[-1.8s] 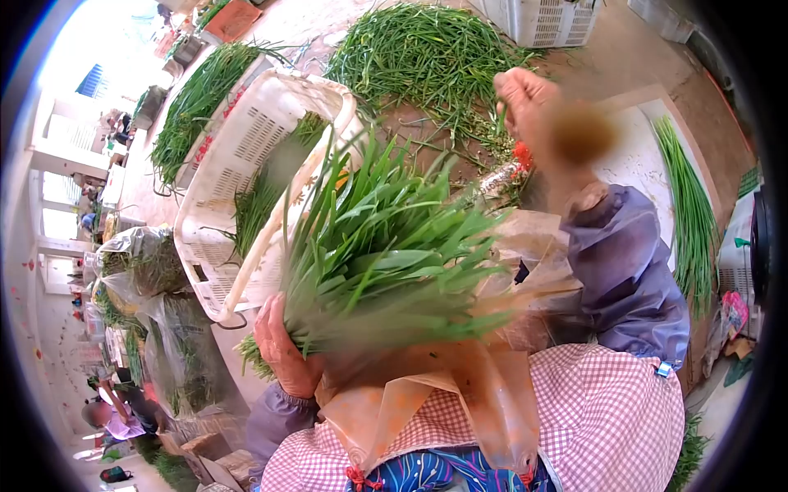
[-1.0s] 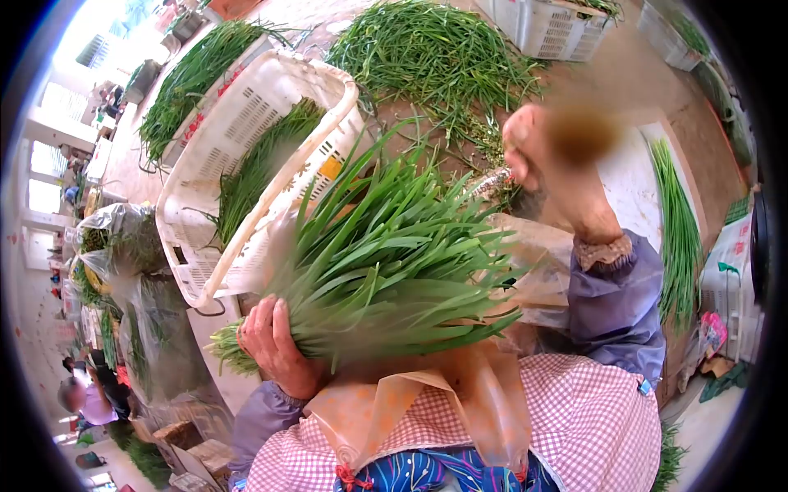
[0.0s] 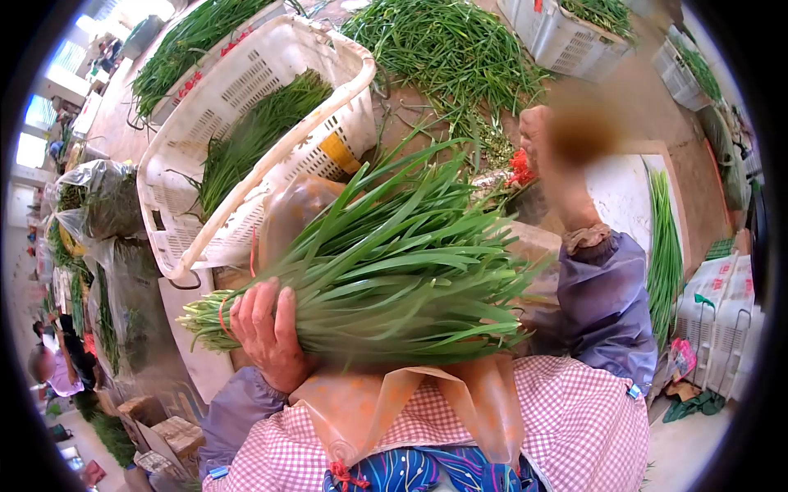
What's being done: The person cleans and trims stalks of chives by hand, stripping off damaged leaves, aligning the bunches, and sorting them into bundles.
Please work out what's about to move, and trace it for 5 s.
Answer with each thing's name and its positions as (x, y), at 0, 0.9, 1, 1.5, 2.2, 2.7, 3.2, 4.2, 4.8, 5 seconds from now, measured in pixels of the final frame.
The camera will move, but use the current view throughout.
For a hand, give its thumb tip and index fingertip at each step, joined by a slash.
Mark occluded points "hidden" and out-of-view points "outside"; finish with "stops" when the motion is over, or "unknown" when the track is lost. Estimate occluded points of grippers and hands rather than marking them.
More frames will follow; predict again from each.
chive bundle tied with red band: (369, 277) (296, 282) (299, 281) (325, 270) (345, 262) (356, 237) (355, 263) (124, 309) (161, 445) (166, 448)
left hand: (305, 315)/(285, 288) (295, 308)/(254, 257) (298, 308)/(257, 260) (288, 314)/(249, 272) (289, 323)/(246, 280) (291, 315)/(249, 267) (282, 318)/(241, 277) (177, 355)/(135, 339) (186, 416)/(182, 421) (195, 422)/(193, 429)
right hand: (522, 114)/(520, 131) (478, 116)/(480, 112) (500, 101)/(493, 106) (474, 155)/(488, 164) (462, 117)/(477, 146) (467, 30)/(461, 56) (400, 168)/(412, 165) (226, 341)/(203, 332) (171, 312)/(158, 317) (187, 287)/(167, 285)

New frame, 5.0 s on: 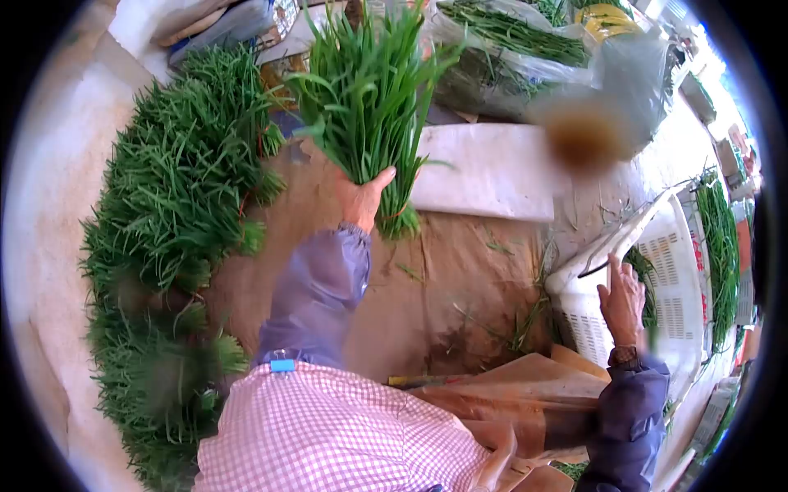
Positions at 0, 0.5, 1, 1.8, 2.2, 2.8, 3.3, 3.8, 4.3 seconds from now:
chive bundle tied with red band: (369, 111) (311, 72) (287, 60) (299, 72) (299, 72) (299, 72) (299, 72) (299, 72) hidden
white plastic basket with handle: (638, 289) (638, 289) (638, 289) (640, 302) (650, 304) (607, 304) (633, 288) (623, 309) (640, 335)
left hand: (391, 170)/(371, 152) (325, 106)/(297, 92) (268, 88)/(262, 100) (354, 193)/(331, 181) (410, 220)/(397, 203) (570, 223)/(566, 199) (614, 248)/(624, 232) (611, 243)/(627, 230) (626, 386)/(638, 368)
right hand: (604, 292)/(614, 258) (608, 288)/(617, 245) (609, 287)/(615, 244) (606, 285)/(613, 245) (606, 260)/(608, 229) (628, 294)/(636, 278) (609, 276)/(619, 254) (669, 302)/(680, 286) (693, 368)/(694, 364)

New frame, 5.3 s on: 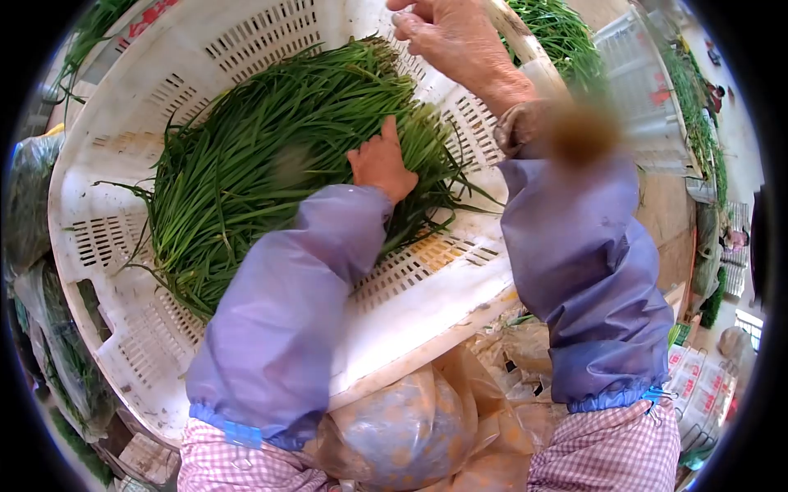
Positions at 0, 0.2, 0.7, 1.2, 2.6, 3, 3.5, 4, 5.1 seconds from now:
white plastic basket with handle: (302, 191) (293, 189) (274, 183) stops
loose bunch of chives: (400, 172) (364, 155) (312, 153) (315, 186) outside (519, 488) (485, 475) (468, 393) (596, 487)
left hand: (403, 178)/(382, 121) (372, 150)/(335, 94) (333, 165)/(304, 107) (322, 257)/(278, 165) outside outside/(500, 491) (532, 473)/(517, 453) (517, 406)/(491, 377) outside
right hand: (404, 17)/(396, 13) (395, 21)/(409, 9) (266, 128)/(309, 50) (274, 136)/(267, 94) (677, 450)/(698, 410) (628, 403)/(605, 373) (516, 424)/(486, 414) (487, 338)/(468, 332) (590, 427)/(566, 443)

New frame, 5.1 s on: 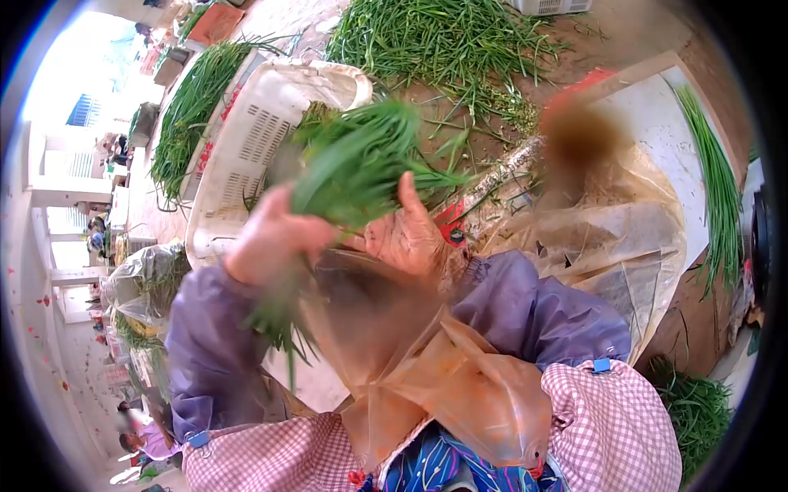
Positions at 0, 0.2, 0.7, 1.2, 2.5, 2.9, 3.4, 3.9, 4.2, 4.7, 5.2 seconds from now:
loose bunch of chives: (345, 178) (323, 168) (341, 230) (346, 236) (345, 253) (342, 266) (344, 254) (357, 254) stops
left hand: (327, 225)/(333, 200) (273, 232)/(282, 198) (301, 354)/(302, 337) (325, 363)/(327, 346) (321, 349)/(301, 321) (336, 356)/(312, 326) (336, 355)/(321, 330) (340, 354)/(319, 331) (347, 357)/(328, 333) (347, 353)/(324, 332) (355, 354)/(334, 330)
right hand: (407, 168)/(343, 176) (433, 156)/(365, 159) (406, 112)/(393, 117) (424, 151)/(429, 133) (409, 59)/(405, 80) (463, 102)/(455, 83) (342, 289)/(340, 281) (352, 178)/(358, 158) (436, 113)/(429, 89) (389, 155)/(386, 150) (375, 229)/(374, 224)

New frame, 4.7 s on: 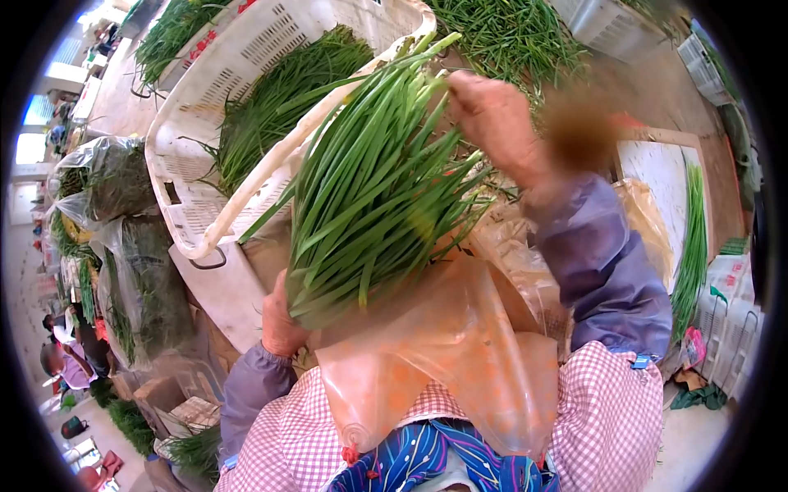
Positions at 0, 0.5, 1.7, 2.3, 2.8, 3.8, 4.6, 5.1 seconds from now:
loose bunch of chives: (369, 191) (364, 191) (366, 211) (360, 204) (359, 205) (362, 198) (333, 211) (330, 213)
left hand: (325, 299)/(303, 267) (333, 302)/(314, 268) (325, 313)/(297, 273) (323, 305)/(301, 271) (322, 307)/(297, 269) (306, 289)/(311, 271) (296, 295)/(305, 286) (295, 301)/(305, 295)
right hand: (457, 94)/(456, 88) (424, 161)/(424, 155) (485, 104)/(479, 100) (529, 124)/(524, 96) (426, 146)/(418, 145) (359, 298)/(355, 291) (499, 172)/(503, 167) (476, 194)/(469, 197)

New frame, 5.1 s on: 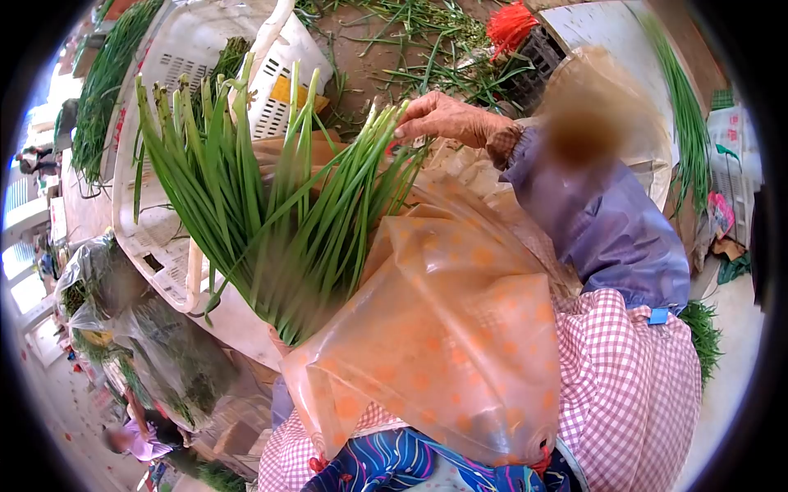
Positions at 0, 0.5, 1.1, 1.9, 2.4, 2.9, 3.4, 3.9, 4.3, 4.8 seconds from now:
loose bunch of chives: (281, 215) (280, 212) (300, 209) (304, 203) (318, 193) (328, 202) (306, 229) (336, 234) (334, 236) (314, 245)
left hand: (283, 311)/(292, 301) (284, 313)/(294, 306) (289, 313)/(295, 307) (298, 305)/(280, 291) (302, 310)/(273, 291) (279, 317)/(251, 289) (288, 318)/(248, 285) (281, 327)/(266, 292) (277, 319)/(263, 280) (287, 319)/(260, 277)
right hand: (396, 133)/(394, 138) (412, 164)/(418, 161) (470, 19)/(468, 24) unknown

